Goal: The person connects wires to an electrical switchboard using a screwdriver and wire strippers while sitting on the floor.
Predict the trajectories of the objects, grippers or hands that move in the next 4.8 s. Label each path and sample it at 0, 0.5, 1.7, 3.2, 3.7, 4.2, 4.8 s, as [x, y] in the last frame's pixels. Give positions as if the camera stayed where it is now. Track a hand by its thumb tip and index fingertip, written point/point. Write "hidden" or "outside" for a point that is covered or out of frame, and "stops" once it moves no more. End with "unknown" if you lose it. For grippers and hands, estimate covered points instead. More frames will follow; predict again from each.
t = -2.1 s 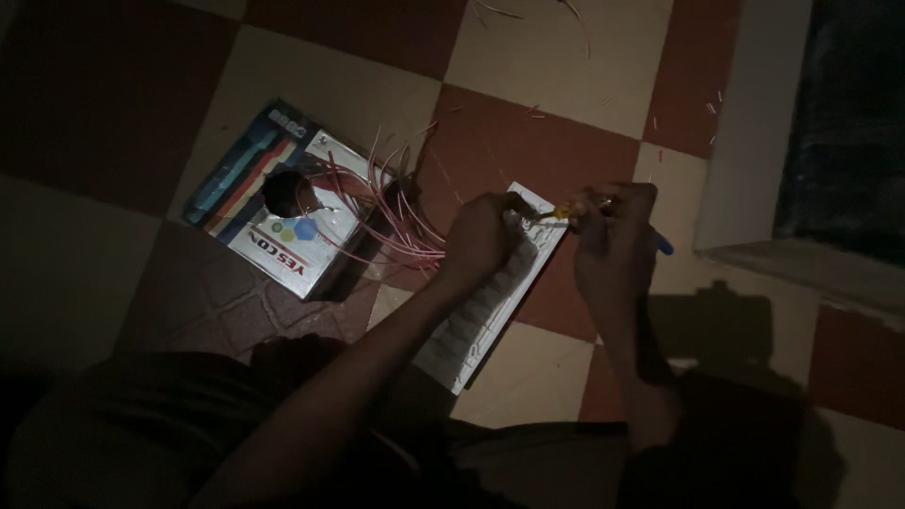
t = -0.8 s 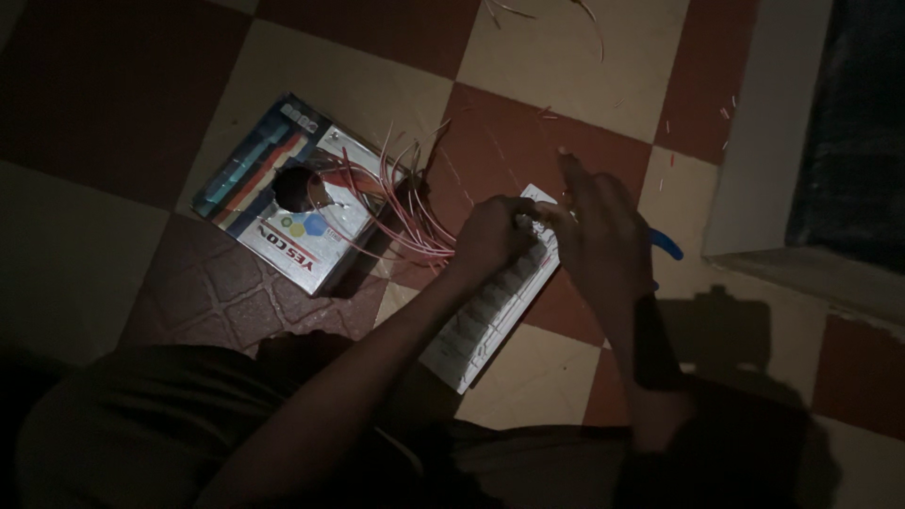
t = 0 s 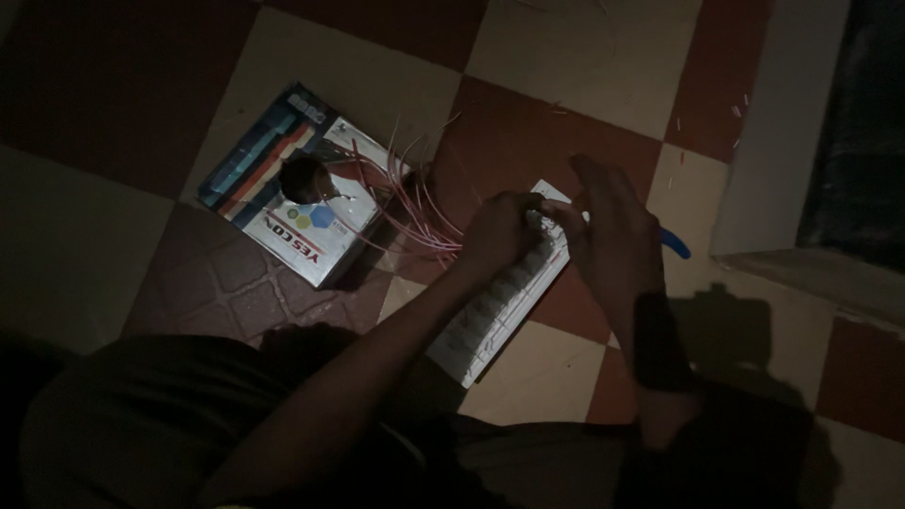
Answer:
white switchboard with red wires: [503, 283] [506, 281] [500, 283] [469, 233] [468, 228] [476, 234] [484, 257]
yellow screwdriver: [563, 211] [561, 214] [560, 204] [568, 240] [575, 238] [579, 249] [593, 252]
left hand: [536, 228]/[544, 208] [536, 234]/[547, 214] [527, 234]/[542, 218] [541, 221]/[524, 176] [537, 209]/[520, 169] [549, 222]/[529, 174] [542, 256]/[516, 199]
right hand: [549, 206]/[574, 158] [572, 217]/[567, 180] [561, 195]/[579, 158] [567, 253]/[573, 250] [566, 240]/[582, 235] [568, 253]/[577, 258] [586, 265]/[591, 255]

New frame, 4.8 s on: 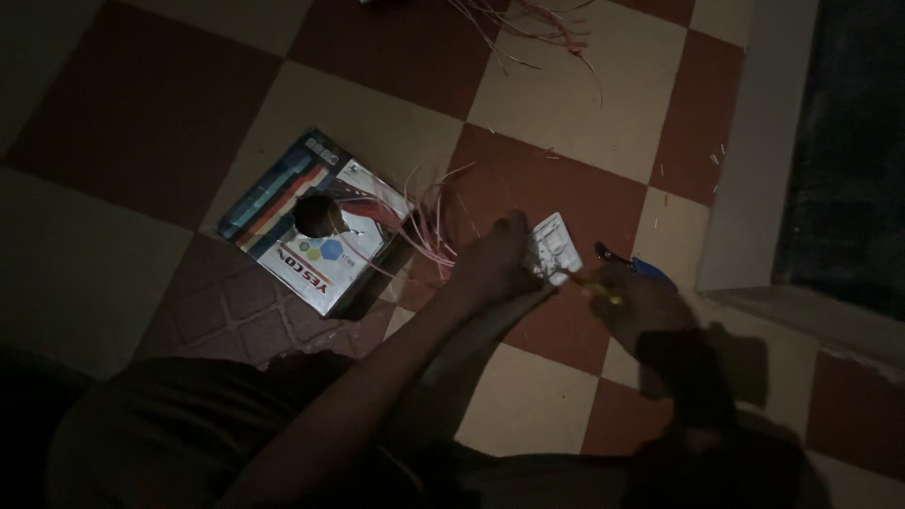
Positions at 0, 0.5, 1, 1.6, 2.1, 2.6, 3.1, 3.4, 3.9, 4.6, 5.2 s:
white switchboard with red wires: [488, 290] [496, 313] [489, 322] [517, 343] [510, 348] [490, 346] stops
yellow screwdriver: [593, 287] [594, 259] [605, 266] stops
blue-handled wire stripper: [633, 266] [633, 266] [633, 266] [633, 266] [633, 266] [669, 285] [558, 354] [442, 260] [418, 228] [422, 329] [537, 377]
long red wire: hidden hidden [372, 270] [433, 220] [425, 157] [411, 152] [468, 145] [430, 173] [443, 179] [398, 168] [436, 207]
left hand: [544, 290]/[519, 236] [526, 271]/[517, 259] [525, 267]/[517, 248] [463, 237]/[452, 224] [436, 156]/[430, 139] [421, 145]/[405, 127] [433, 164]/[432, 140] [417, 176]/[416, 150] [424, 172]/[413, 154] [384, 142]/[375, 123] [421, 183]/[418, 162]
right hand: [586, 299]/[591, 290] [597, 273]/[601, 246] [555, 283]/[554, 262] [536, 298]/[523, 288] [516, 314]/[515, 299] [642, 281]/[661, 261] [535, 295]/[525, 291] [440, 232]/[448, 210] [429, 217]/[429, 168] [435, 295]/[455, 257] [523, 369]/[527, 366]

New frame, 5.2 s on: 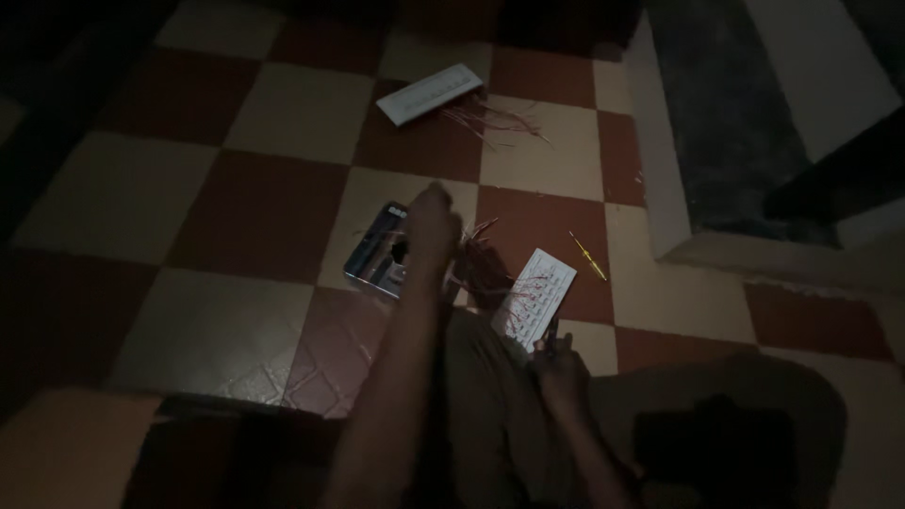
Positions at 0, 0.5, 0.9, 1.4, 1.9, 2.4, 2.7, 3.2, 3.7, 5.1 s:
blue-handled wire stripper: [550, 344] [582, 322] [575, 324] [569, 338] [569, 338] [569, 338] [556, 329] [584, 338] [566, 299] [546, 287]
long red wire: [457, 238] [441, 251] [422, 282] [419, 281] [429, 248] hidden hidden hidden [430, 311] [430, 302]
left hand: [447, 219]/[443, 207] [504, 282]/[492, 264] [499, 284]/[494, 279] [498, 246]/[487, 238] [475, 240]/[468, 227] [226, 397]/[220, 384] outside [381, 270]/[374, 272] [531, 278]/[530, 276] [543, 283]/[528, 271]
right hand: [540, 347]/[544, 351] [579, 329]/[586, 318] [564, 328]/[577, 312] [583, 276]/[599, 264] [569, 297]/[578, 299] [538, 337]/[549, 333] [566, 344]/[574, 334] [571, 347]/[587, 341] [560, 296]/[558, 288] [540, 301]/[539, 297]

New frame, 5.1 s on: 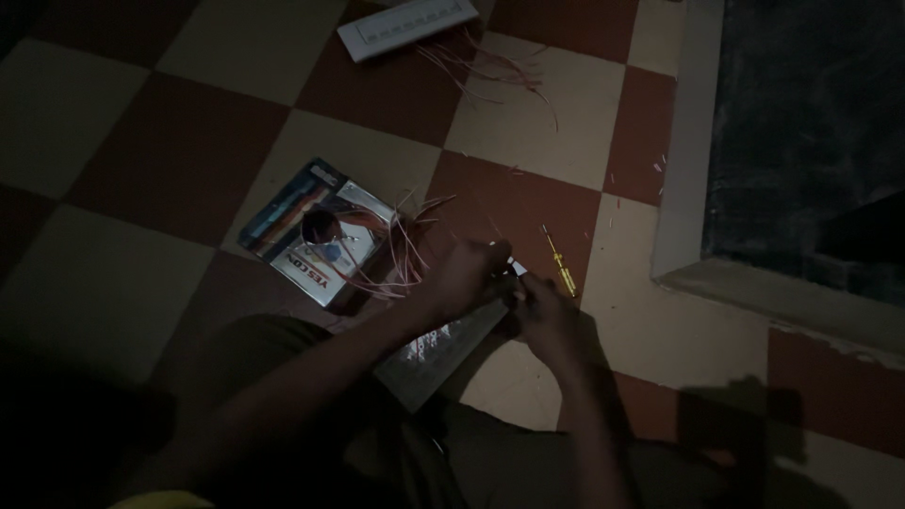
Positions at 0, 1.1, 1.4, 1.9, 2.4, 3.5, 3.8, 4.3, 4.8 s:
blue-handled wire stripper: [519, 288] [575, 329] stops
left hand: [516, 284]/[500, 265] [513, 276]/[521, 262] [515, 276]/[520, 264] [511, 275]/[522, 264] [516, 272]/[522, 264] [508, 263]/[507, 259] [509, 271]/[505, 268] [516, 286]/[519, 274] [512, 285]/[508, 280]
right hand: [512, 301]/[513, 294] [536, 281]/[525, 289] [526, 282]/[521, 292] [530, 286]/[523, 291] [538, 283]/[528, 294] [670, 302]/[663, 307] [696, 310]/[684, 320] [532, 312]/[540, 292] [532, 300]/[533, 299]

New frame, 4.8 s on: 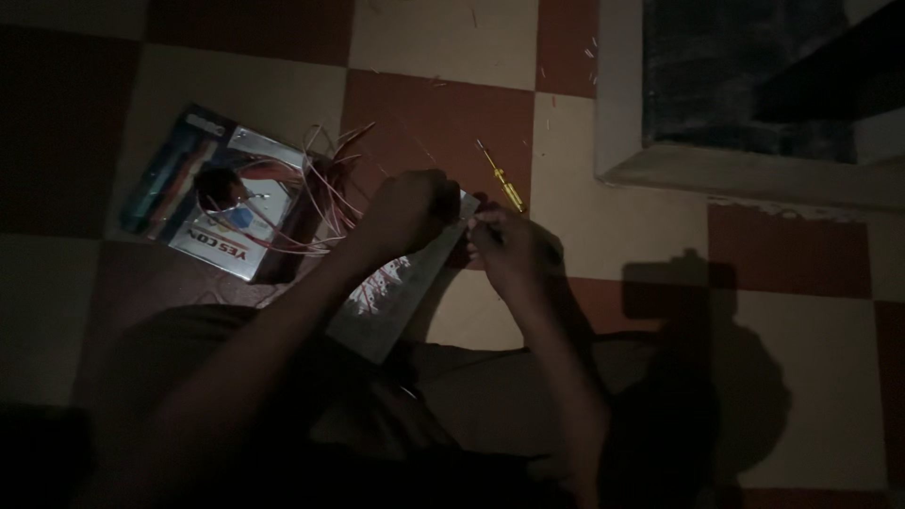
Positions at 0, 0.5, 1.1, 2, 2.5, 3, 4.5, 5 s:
yellow screwdriver: [501, 177] [501, 177] [501, 177] [501, 177] [495, 179] [486, 171] [410, 204] [417, 205]
long red wire: [293, 249] [293, 237] [288, 250] [282, 251] [289, 263] [282, 271] [279, 267] [274, 264]
left hand: [448, 209]/[444, 205] [452, 211]/[451, 205] [455, 209]/[454, 198] [457, 209]/[443, 208] [404, 222]/[397, 212] [403, 222]/[398, 216] [410, 207]/[410, 202] [415, 220]/[406, 205]
right hand: [472, 222]/[474, 221] [475, 217]/[478, 201] [481, 211]/[476, 210] [464, 215]/[475, 214] [503, 201]/[531, 187] [512, 164]/[524, 153] [434, 206]/[422, 187] [445, 204]/[430, 187]

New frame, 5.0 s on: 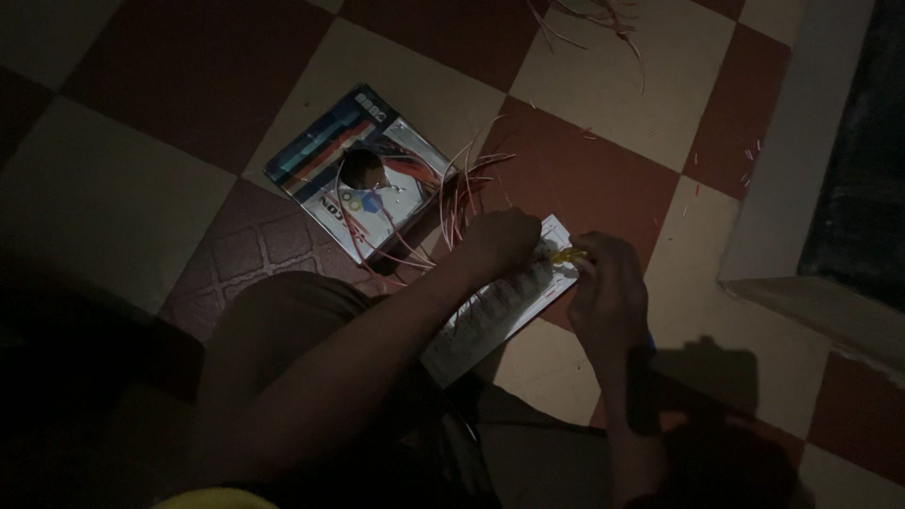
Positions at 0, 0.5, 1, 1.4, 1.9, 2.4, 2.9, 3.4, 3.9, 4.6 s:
white switchboard with red wires: [498, 300] [496, 301] [497, 303] [495, 304] [489, 306] [519, 314] [532, 309] [539, 301] [549, 316] [573, 304]
yellow screwdriver: [564, 256] [555, 249] [555, 246] [543, 250] hidden hidden hidden [573, 250] [605, 290] [632, 309]
left hand: [529, 259]/[524, 240] [526, 247]/[523, 240] [523, 254]/[523, 240] [530, 243]/[524, 237] [533, 244]/[526, 236] [539, 247]/[532, 242] [537, 246]/[529, 239] [572, 286]/[522, 242] [569, 306]/[555, 259] [598, 311]/[602, 249]
right hand: [588, 262]/[581, 242] [551, 256]/[554, 229] [551, 250]/[552, 232] [571, 219]/[553, 234] [559, 207]/[553, 232] [577, 219]/[565, 236] [566, 218]/[559, 239] [599, 216]/[589, 230] [628, 300]/[634, 294] [649, 332]/[637, 320]

